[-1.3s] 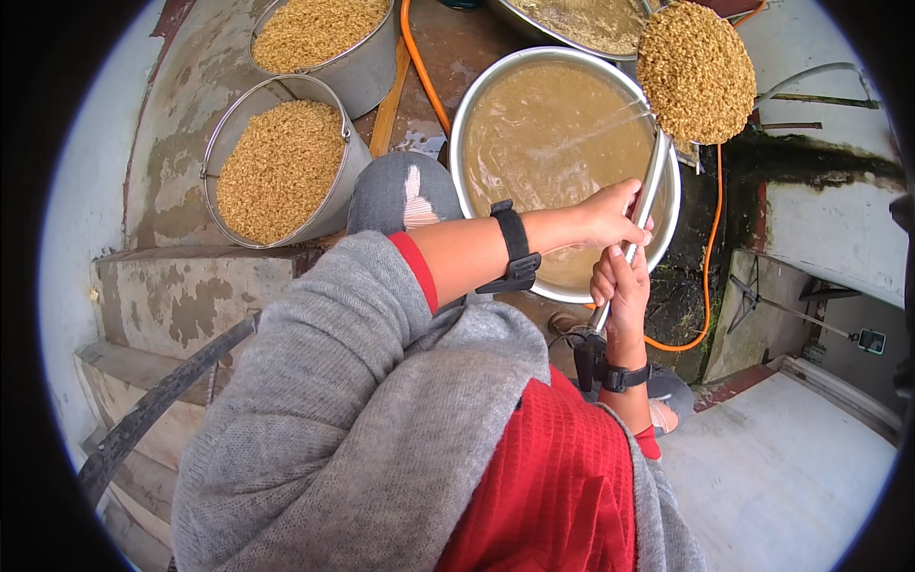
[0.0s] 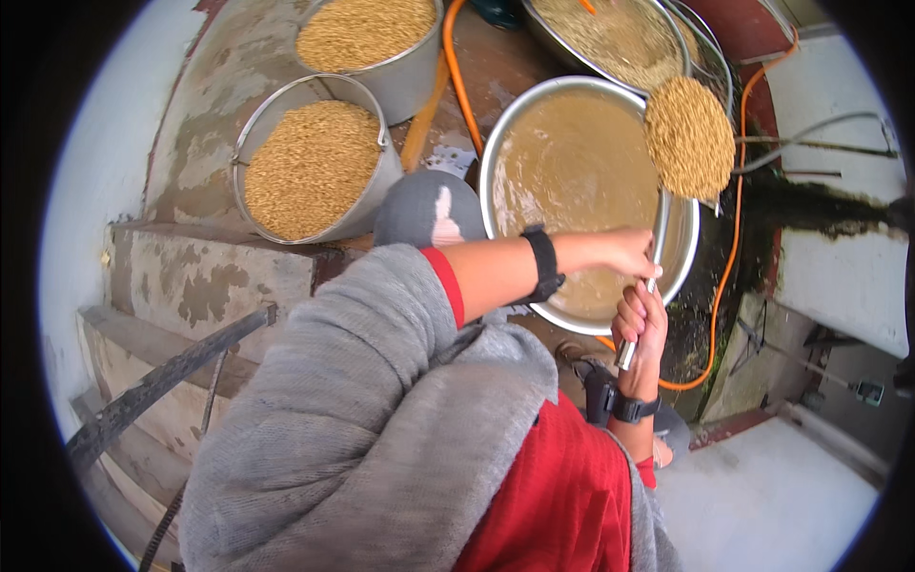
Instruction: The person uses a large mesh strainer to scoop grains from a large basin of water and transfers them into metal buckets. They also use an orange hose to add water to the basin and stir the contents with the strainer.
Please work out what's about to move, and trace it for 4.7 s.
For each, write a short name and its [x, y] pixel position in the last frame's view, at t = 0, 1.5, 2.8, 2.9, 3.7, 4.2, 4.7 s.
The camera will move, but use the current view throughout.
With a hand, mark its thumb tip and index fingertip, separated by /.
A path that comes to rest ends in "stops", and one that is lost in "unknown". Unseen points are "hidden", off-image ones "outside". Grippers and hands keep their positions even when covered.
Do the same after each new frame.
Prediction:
large metal mesh strainer: [672, 183] [332, 115] [637, 219] [627, 206] [628, 239] stops
left hand: [655, 275]/[650, 268] [685, 287]/[665, 271] [403, 11]/[403, 9] [404, 12]/[403, 10] [416, 23]/[422, 16] [419, 26]/[421, 25] [380, 3]/[380, 3]
right hand: [644, 285]/[643, 279] [466, 182]/[453, 156] [626, 279]/[615, 290] [618, 265]/[607, 276] [629, 303]/[621, 315] stops

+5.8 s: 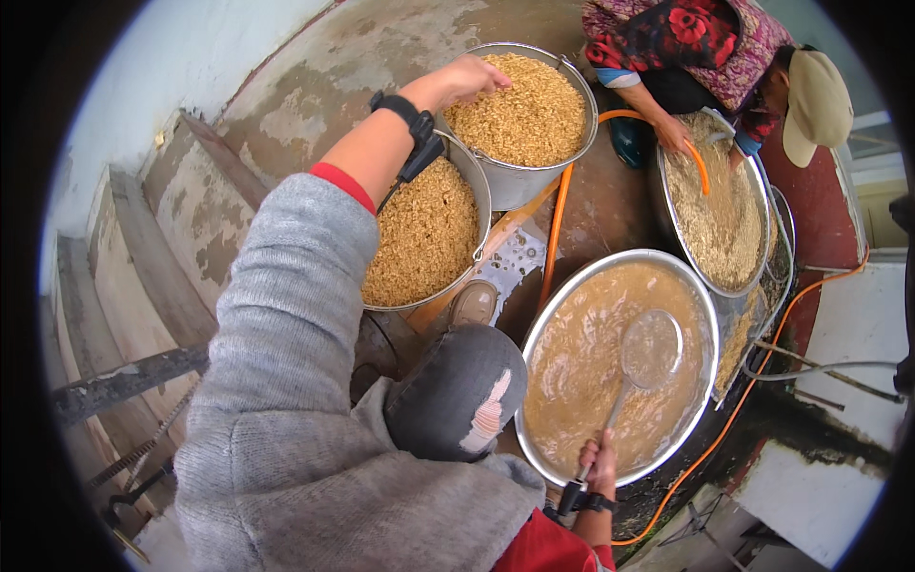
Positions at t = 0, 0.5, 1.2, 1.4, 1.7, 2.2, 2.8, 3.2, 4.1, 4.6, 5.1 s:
large metal mesh strainer: [635, 378] [637, 379] [608, 400] [658, 424] [627, 413] [610, 392] [664, 432] [685, 424] [692, 419] stops
left hand: [498, 87]/[508, 84] [507, 87]/[508, 80] [493, 76]/[502, 68] [490, 67]/[494, 64] [484, 54]/[484, 45] [527, 68]/[544, 31] [628, 460]/[619, 424] [631, 485]/[639, 466] [633, 491]/[644, 473] [631, 489]/[645, 467] [628, 482]/[644, 459]
right hand: [607, 434]/[593, 447] [613, 436]/[600, 448] [590, 462]/[575, 470] [610, 477]/[610, 483] [575, 452]/[585, 454] [564, 443]/[567, 446] [600, 485]/[601, 485] [611, 490]/[609, 491] unknown

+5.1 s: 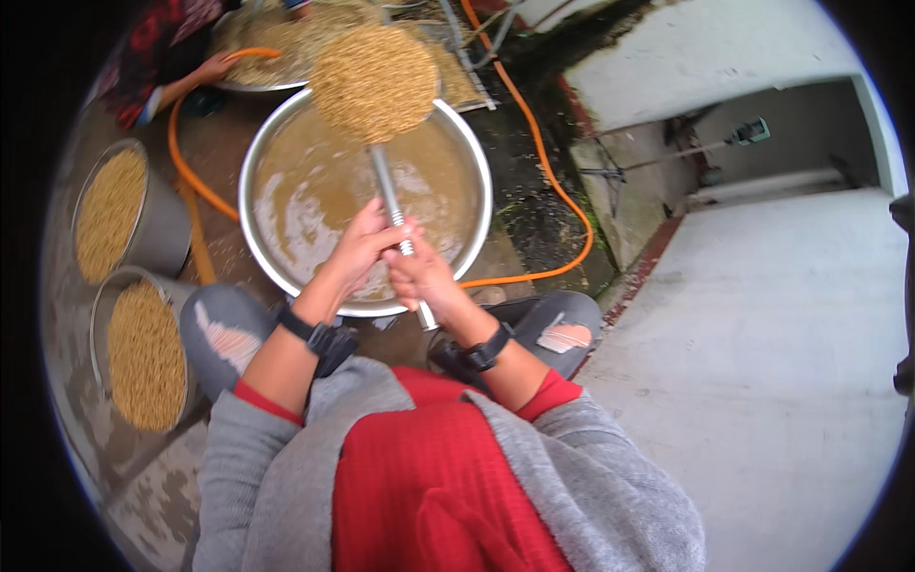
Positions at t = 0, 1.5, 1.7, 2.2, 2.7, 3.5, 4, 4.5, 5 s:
large metal mesh strainer: [376, 134] [379, 138] [379, 138] [378, 140] [378, 141] [363, 143] [369, 125] [359, 123] [370, 144]
left hand: [407, 227]/[404, 200] [400, 225]/[398, 200] [399, 226]/[397, 200] [399, 226]/[396, 202] [399, 227]/[396, 202] [385, 209]/[379, 184] [391, 205]/[384, 170] [386, 204]/[377, 170] [381, 202]/[367, 186]
right hand: [388, 254]/[388, 234] [382, 252]/[382, 220] [382, 252]/[382, 220] [382, 252]/[382, 221] [382, 252]/[382, 221] [377, 261]/[380, 254] [380, 259]/[382, 250] [383, 246]/[371, 242] [384, 252]/[382, 247]

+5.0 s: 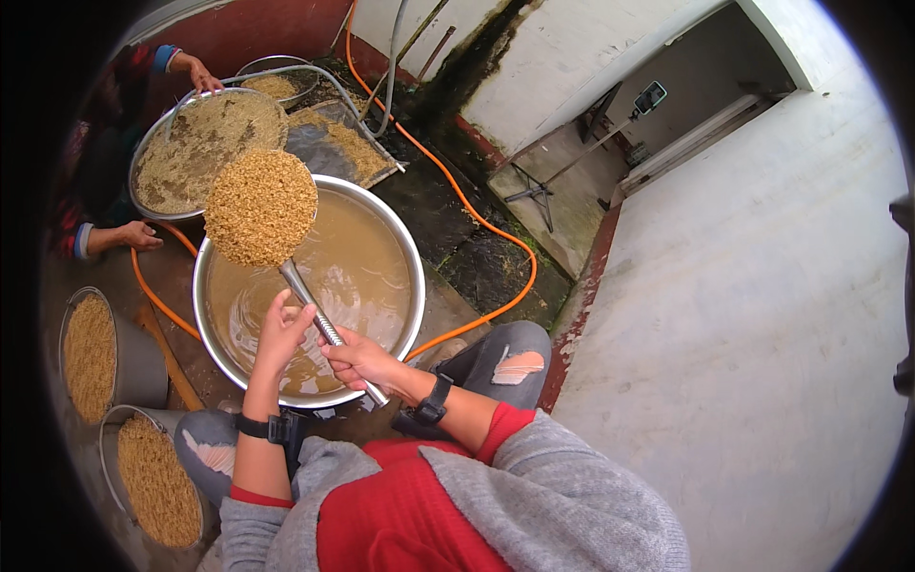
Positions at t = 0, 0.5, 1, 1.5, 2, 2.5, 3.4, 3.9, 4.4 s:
large metal mesh strainer: [282, 257] [214, 278] [132, 396] [129, 416] [111, 388] [257, 281] [316, 284] [336, 284] [335, 288]
left hand: [308, 304]/[295, 292] [287, 303]/[284, 305] [268, 319]/[260, 322] [254, 317]/[249, 327] [257, 310]/[251, 321] [263, 309]/[260, 311] [276, 290]/[275, 272] [279, 354]/[275, 321] [279, 344]/[278, 323]
right hand: [323, 348]/[320, 343] [300, 342]/[295, 340] [216, 395]/[209, 391] [210, 392]/[190, 384] [199, 389]/[186, 379] [330, 320]/[328, 330] [335, 330]/[337, 333] [375, 335]/[371, 336] [385, 339]/[377, 338]

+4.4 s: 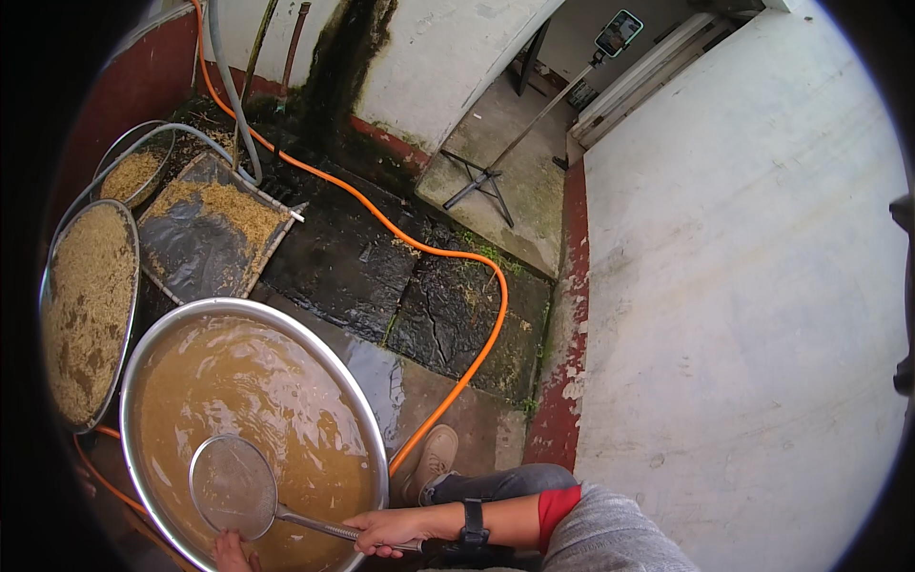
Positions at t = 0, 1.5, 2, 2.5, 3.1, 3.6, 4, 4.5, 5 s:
left hand: [256, 558]/[239, 536] [240, 553]/[242, 540] [251, 561]/[241, 549] [252, 561]/[244, 557] [253, 560]/[246, 556] stops

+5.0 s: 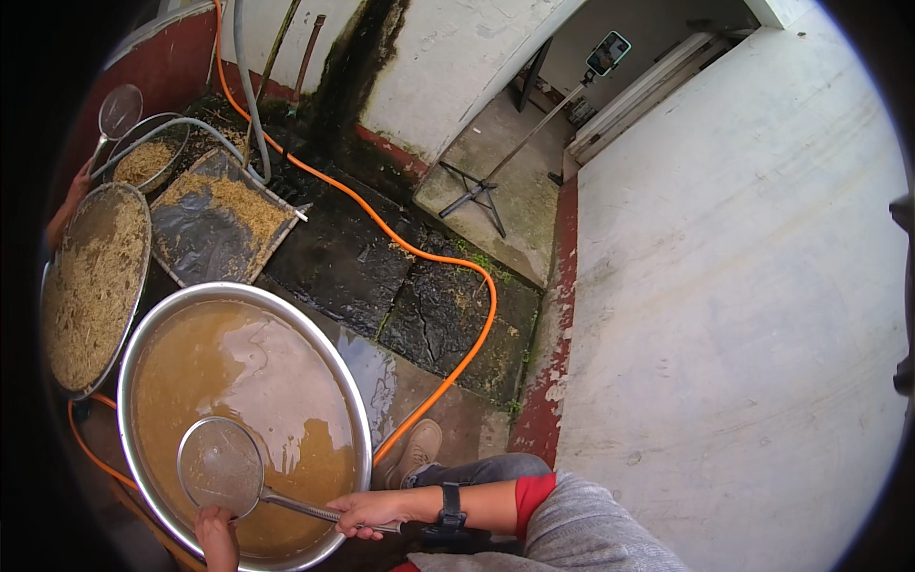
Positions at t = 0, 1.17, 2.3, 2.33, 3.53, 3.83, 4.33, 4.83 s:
large metal mesh strainer: [256, 490] [254, 492] [249, 462] [249, 456] [249, 459] [233, 412] [229, 425] [234, 438]
left hand: [232, 528]/[230, 521] [230, 529]/[228, 518] [226, 549]/[223, 548] [224, 550]/[221, 548] outside/[186, 558] outside/[198, 566] outside/[204, 569] outside/[198, 556]
right hand: [342, 529]/[340, 527] [342, 530]/[333, 527] [309, 498]/[319, 507] [308, 494]/[318, 502] [304, 494]/[314, 508] [271, 459]/[282, 476] [275, 467]/[290, 486] [283, 478]/[296, 491]

